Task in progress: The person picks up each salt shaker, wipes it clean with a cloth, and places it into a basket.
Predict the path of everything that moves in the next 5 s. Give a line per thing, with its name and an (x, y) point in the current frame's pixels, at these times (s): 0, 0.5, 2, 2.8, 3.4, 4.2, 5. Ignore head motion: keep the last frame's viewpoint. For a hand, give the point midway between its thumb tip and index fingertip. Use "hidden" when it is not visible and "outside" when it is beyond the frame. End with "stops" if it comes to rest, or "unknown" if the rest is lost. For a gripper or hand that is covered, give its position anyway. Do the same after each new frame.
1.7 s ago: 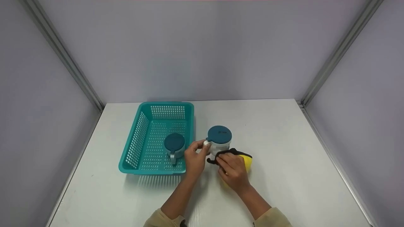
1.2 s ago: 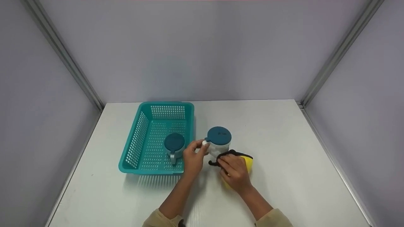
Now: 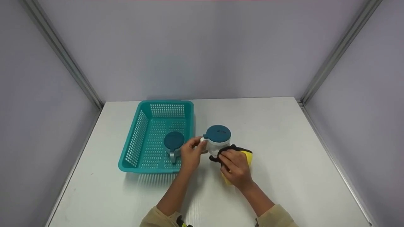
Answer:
right hand: (220, 159) (220, 162) (222, 160) (224, 161) (231, 156) (228, 158) (229, 161)

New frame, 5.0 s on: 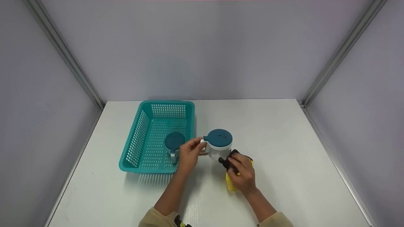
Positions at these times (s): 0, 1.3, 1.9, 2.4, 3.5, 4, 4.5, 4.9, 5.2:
clear salt shaker with teal lid: (219, 144) (221, 147) (222, 150) stops
yellow and black cloth: (238, 166) (239, 164) (240, 163) (243, 161) (245, 159) stops

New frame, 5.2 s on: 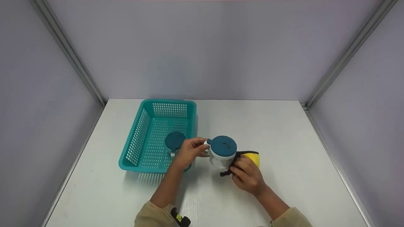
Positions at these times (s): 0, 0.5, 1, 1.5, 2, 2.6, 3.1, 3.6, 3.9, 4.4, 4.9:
clear salt shaker with teal lid: (222, 151) (225, 151) (226, 153) (225, 154) (227, 154) (228, 156) (230, 156) (227, 158) (225, 158) stops
yellow and black cloth: (246, 161) (251, 162) (249, 163) (248, 163) (245, 164) (247, 164) (249, 160) (238, 156) (240, 155) (238, 153) (241, 157)
left hand: (209, 144) (211, 145) (215, 148) (217, 150) (220, 153) stops
right hand: (232, 169) (241, 163) (236, 158) (234, 154) (228, 153) (235, 149) (241, 143) (230, 144) (225, 147) (225, 151) (224, 151)

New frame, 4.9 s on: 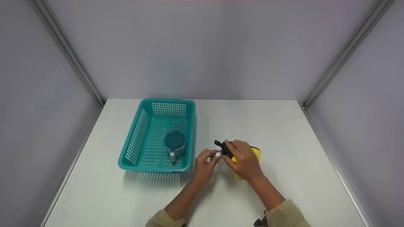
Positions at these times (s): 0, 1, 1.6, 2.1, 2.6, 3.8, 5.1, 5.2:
right hand: (224, 150) (234, 145) (238, 144) (237, 145) (237, 144) (234, 140) (221, 148) (221, 148)

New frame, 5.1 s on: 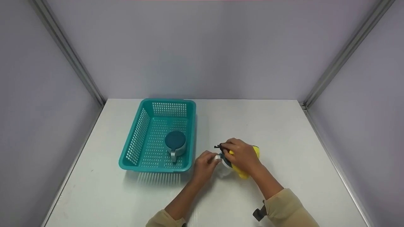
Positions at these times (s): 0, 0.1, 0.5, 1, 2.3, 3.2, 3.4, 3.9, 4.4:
right hand: (222, 148) (222, 148) (222, 149) (222, 149) (221, 150) (227, 152) (227, 152) (223, 154) (222, 156)

